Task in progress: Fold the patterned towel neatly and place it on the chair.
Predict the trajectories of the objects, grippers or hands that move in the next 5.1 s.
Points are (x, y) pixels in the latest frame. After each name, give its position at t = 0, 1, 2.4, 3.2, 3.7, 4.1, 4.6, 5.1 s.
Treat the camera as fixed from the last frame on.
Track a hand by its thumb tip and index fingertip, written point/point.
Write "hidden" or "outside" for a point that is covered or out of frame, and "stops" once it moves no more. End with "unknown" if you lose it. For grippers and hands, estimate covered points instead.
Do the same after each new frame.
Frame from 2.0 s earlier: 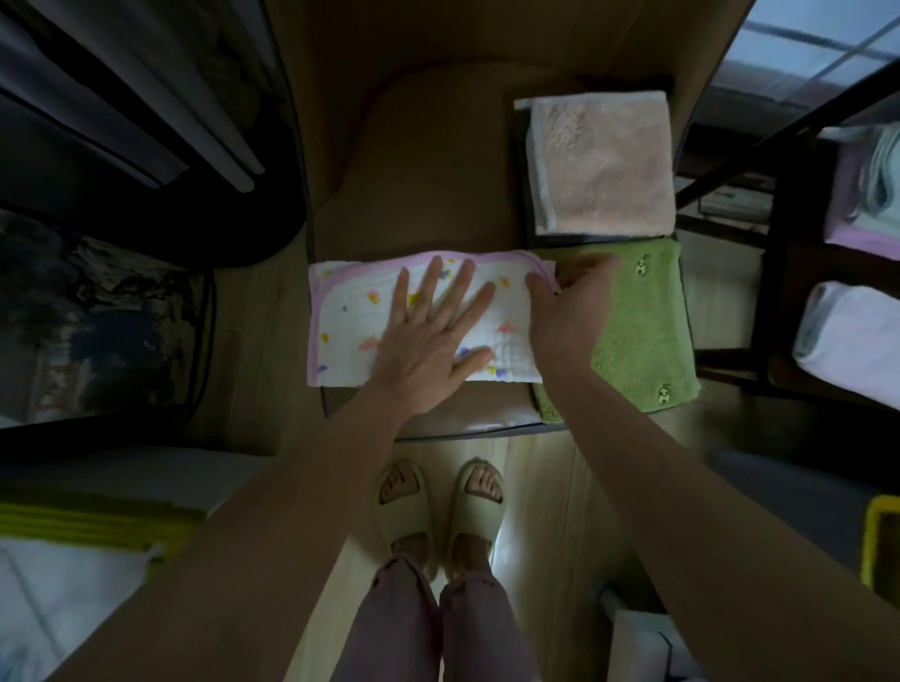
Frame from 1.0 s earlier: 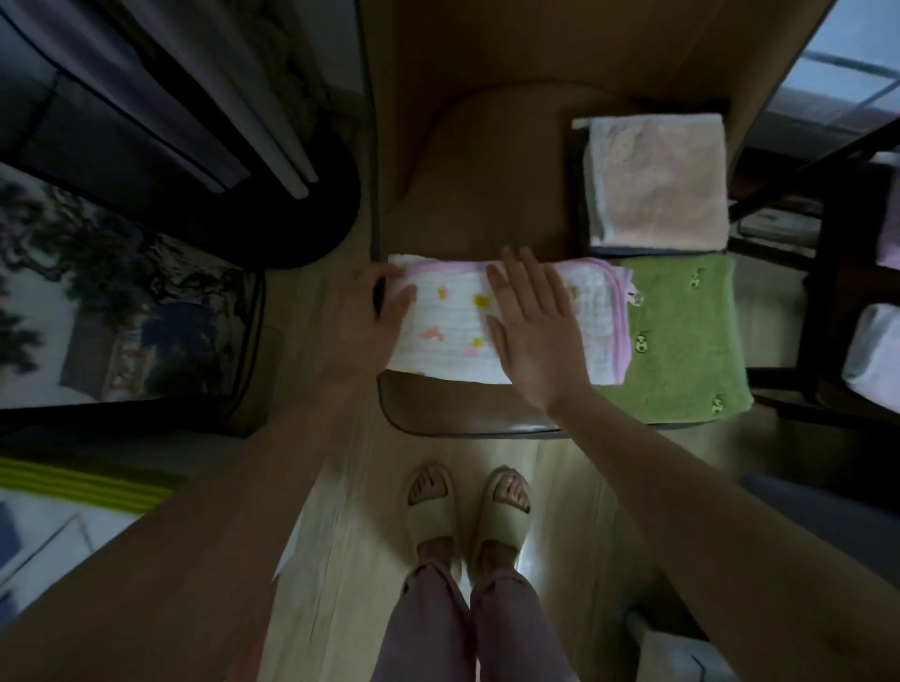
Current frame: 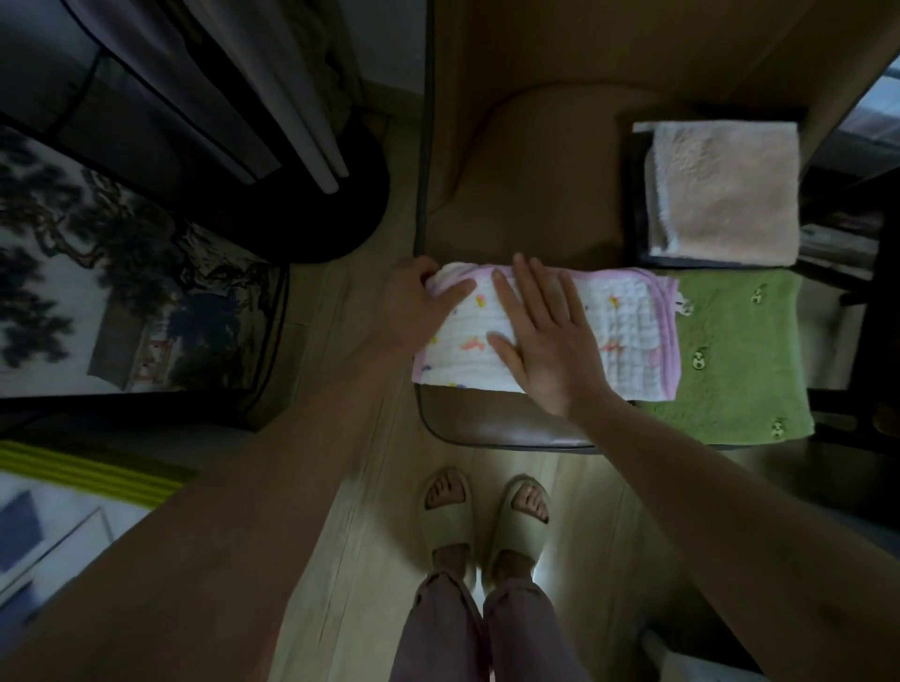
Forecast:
white patterned towel with pink trim: (546, 330) (479, 317) (524, 328) (521, 337) (533, 295) (538, 292) (538, 296) (530, 293)
left hand: (468, 276)/(443, 282) (356, 256)/(353, 265) (497, 280)/(498, 255) (513, 286)/(486, 283) (495, 334)/(478, 287) (505, 352)/(504, 313) (487, 359)/(515, 324) (507, 310)/(494, 250)
right hand: (494, 328)/(505, 272) (502, 303)/(536, 256) (573, 310)/(575, 311) (555, 290)/(576, 293) (578, 273)/(613, 241) (526, 299)/(548, 245) (538, 302)/(548, 248) (539, 304)/(566, 249)

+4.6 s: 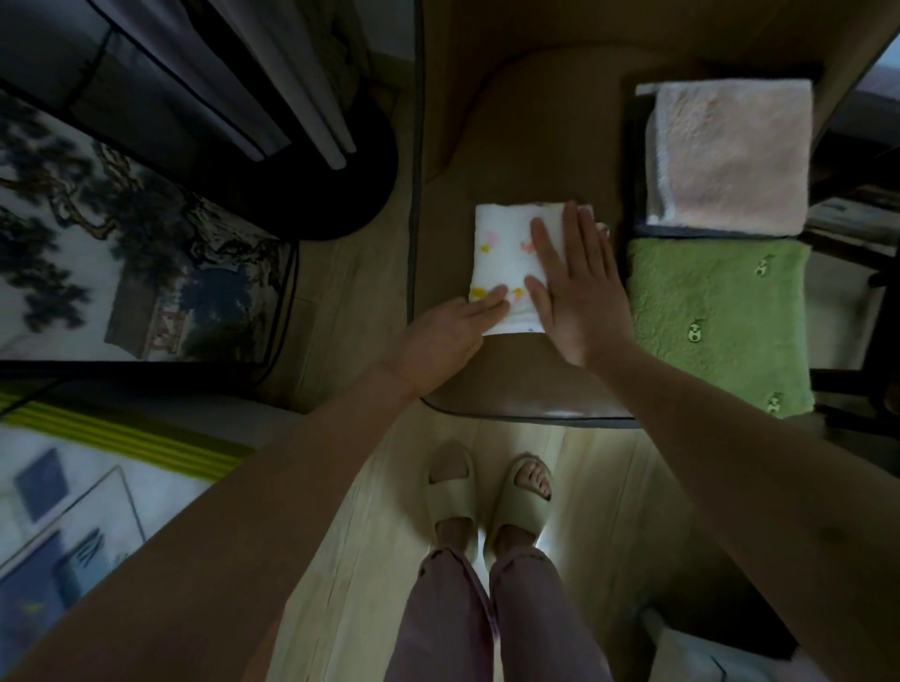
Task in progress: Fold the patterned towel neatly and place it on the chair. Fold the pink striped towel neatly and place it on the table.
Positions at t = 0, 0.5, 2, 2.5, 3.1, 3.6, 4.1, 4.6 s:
white patterned towel with pink trim: (532, 267) (524, 265) (704, 319) (687, 320) (680, 330) (680, 330) (680, 330) hidden
left hand: (479, 330)/(508, 295) (500, 281)/(488, 221) (726, 251)/(730, 266) (697, 291)/(669, 312) (719, 333)/(698, 269) (655, 309)/(603, 285) unknown
right hand: (531, 273)/(542, 218) (533, 275)/(561, 219) (790, 313)/(774, 313) (782, 305)/(776, 311) (739, 328)/(762, 275) (840, 295)/(810, 254) unknown

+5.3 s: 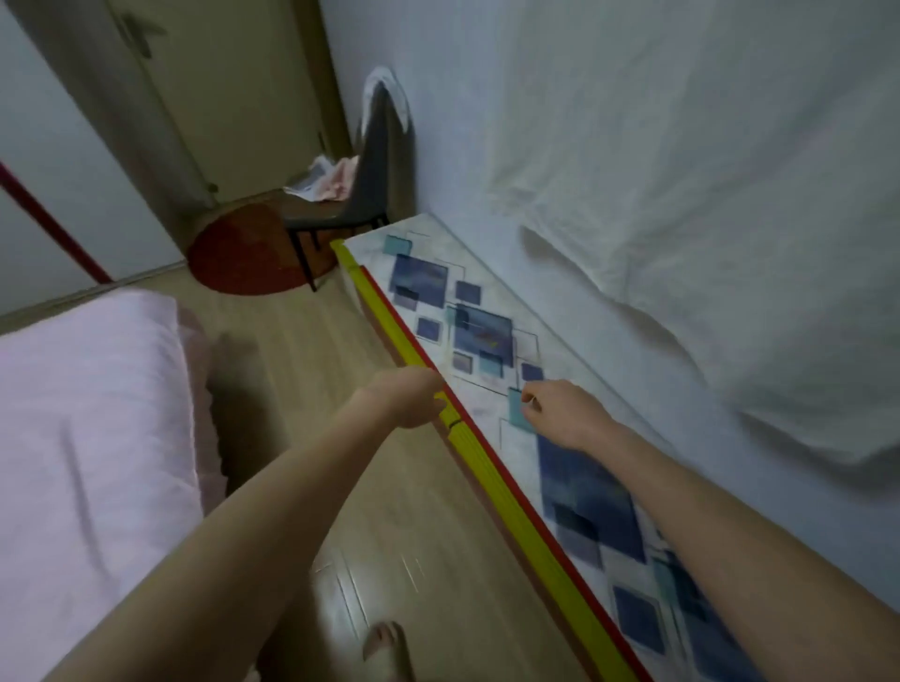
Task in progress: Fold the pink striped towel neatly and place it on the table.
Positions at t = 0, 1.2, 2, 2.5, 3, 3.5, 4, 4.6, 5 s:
pink striped towel: (337, 180) (337, 180) (337, 180) (347, 182) (320, 141) (306, 96) (289, 66) (293, 83) (309, 103)
left hand: (446, 397)/(437, 388) (237, 185)/(236, 187) (266, 152)/(267, 159) (284, 176)/(287, 183) (281, 126)/(283, 134) (300, 63)/(296, 74) (301, 24)/(297, 23) (290, 38)/(280, 34) (304, 55)/(295, 51)
right hand: (524, 398)/(526, 399) (284, 161)/(291, 168) (312, 153)/(317, 157) (321, 182)/(325, 180) (311, 115)/(316, 120) (315, 57)/(310, 57) (300, 34)/(307, 29) (299, 44)/(301, 38) (320, 71)/(319, 70)

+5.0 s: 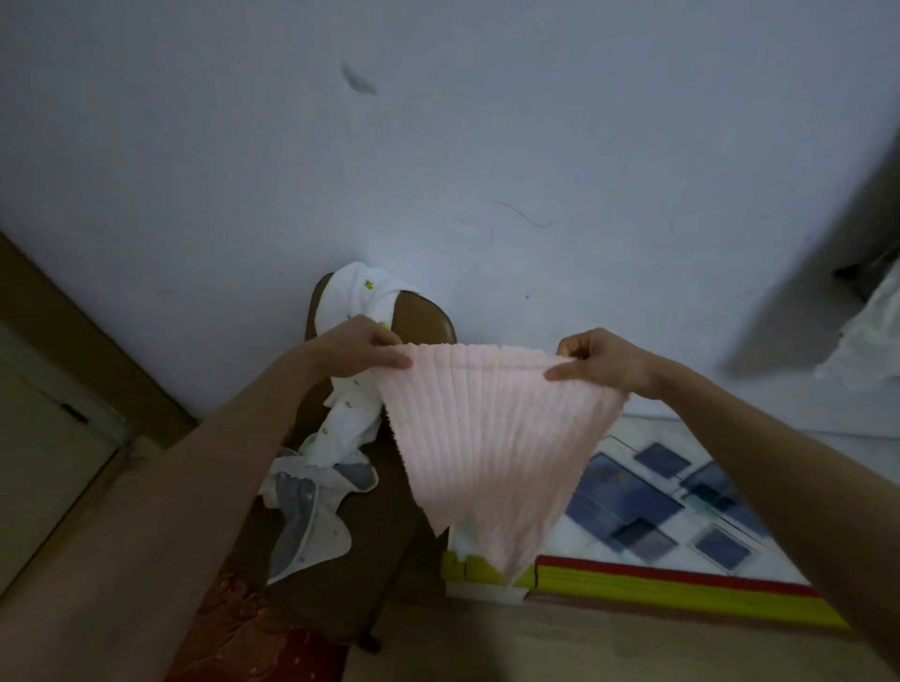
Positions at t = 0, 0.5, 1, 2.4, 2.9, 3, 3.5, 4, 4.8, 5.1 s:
pink striped towel: (495, 443) (543, 406) (583, 385) (562, 504) (555, 520) (553, 521) (548, 525) (547, 529) (546, 515) (548, 489)
left hand: (415, 360)/(403, 366) (495, 326)/(476, 330) (531, 306)/(520, 313) (516, 493)/(505, 503) (513, 494)/(518, 508) (511, 490)/(517, 503) (503, 471)/(503, 482) (502, 476)/(504, 481) (511, 461)/(511, 463) (500, 440)/(495, 441)
right hand: (546, 374)/(563, 376) (649, 368)/(655, 378) (656, 329)/(668, 337) (645, 511)/(639, 518) (615, 516)/(610, 525) (609, 510)/(604, 517) (603, 503)/(601, 503) (598, 491)/(595, 492) (590, 482)/(592, 480) (594, 458)/(589, 453)

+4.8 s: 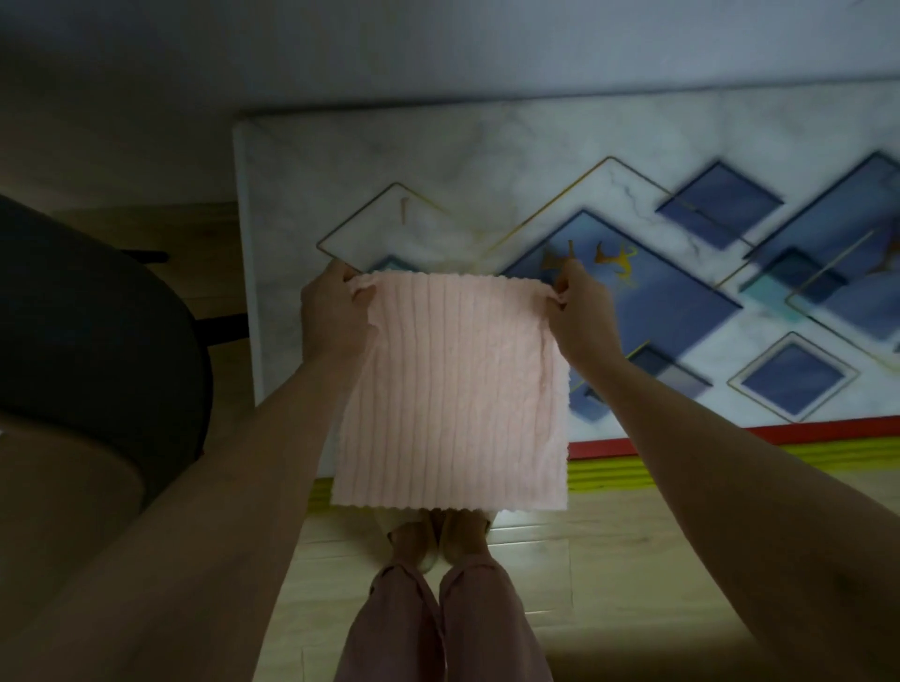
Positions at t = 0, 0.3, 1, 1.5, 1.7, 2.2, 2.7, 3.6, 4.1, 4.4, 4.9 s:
pink striped towel: (454, 391) (461, 332) (457, 322) (457, 322) (457, 322) (457, 322) (455, 316) (454, 271) stops
left hand: (368, 282)/(367, 287) (336, 227)/(329, 230) (404, 268)/(380, 222) (397, 345)/(372, 299) (437, 392)/(424, 345) (430, 446)/(433, 411) (412, 423)/(416, 416) (366, 242)/(362, 238) (355, 245)/(354, 243) (378, 229)/(355, 189) (381, 270)/(341, 231)
right hand: (555, 296)/(560, 291) (570, 236)/(559, 224) (527, 261)/(554, 218) (530, 347)/(553, 304) (463, 390)/(473, 345) (505, 442)/(505, 403) (517, 406)/(513, 395) (542, 239)/(543, 236) (524, 209)/(528, 208) (506, 209)/(522, 170) (528, 251)/(549, 206)

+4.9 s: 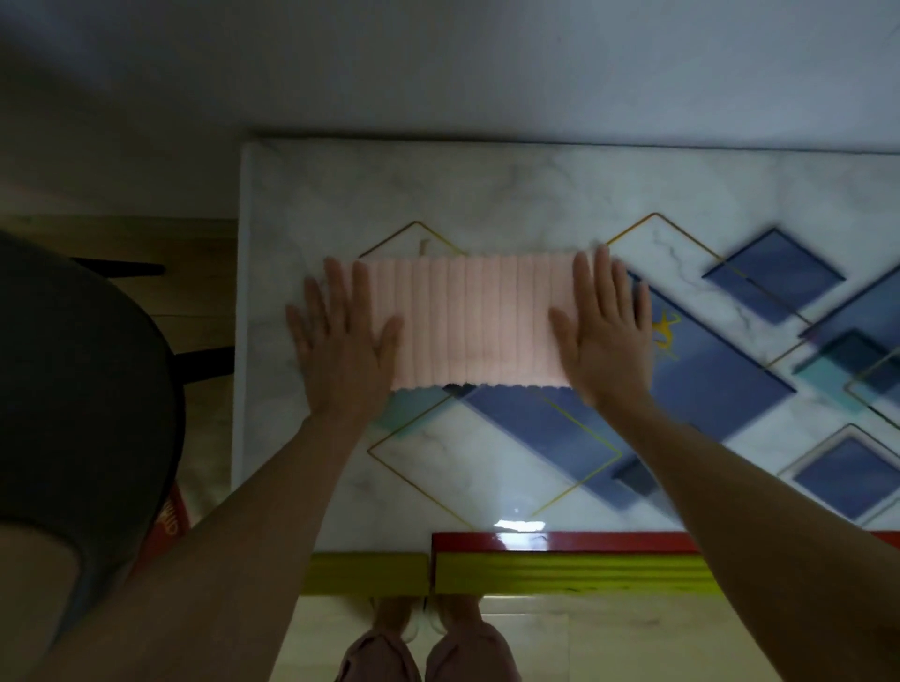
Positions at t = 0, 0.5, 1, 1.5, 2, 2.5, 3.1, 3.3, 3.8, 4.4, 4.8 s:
pink striped towel: (478, 321) (467, 322) (437, 367) (518, 367) (519, 368) (511, 375) (507, 364) (500, 360) stops
left hand: (392, 315)/(350, 268) (366, 284)/(333, 302) (321, 318)/(331, 318) (515, 321)/(534, 339) (500, 320)/(501, 292) (505, 333)/(538, 294) (473, 309)/(465, 307) (459, 308)/(444, 310) (474, 301)/(464, 284) (438, 392)/(439, 393) (451, 397)/(446, 402)
right hand: (558, 307)/(586, 259) (478, 311)/(480, 264) (439, 363)/(443, 313) (595, 324)/(552, 335) (570, 331)/(569, 336) (539, 338)/(521, 329) (562, 310)/(557, 325) (556, 307)/(555, 322) (503, 366)/(515, 317) (493, 360)/(506, 308) (494, 360)/(508, 309)

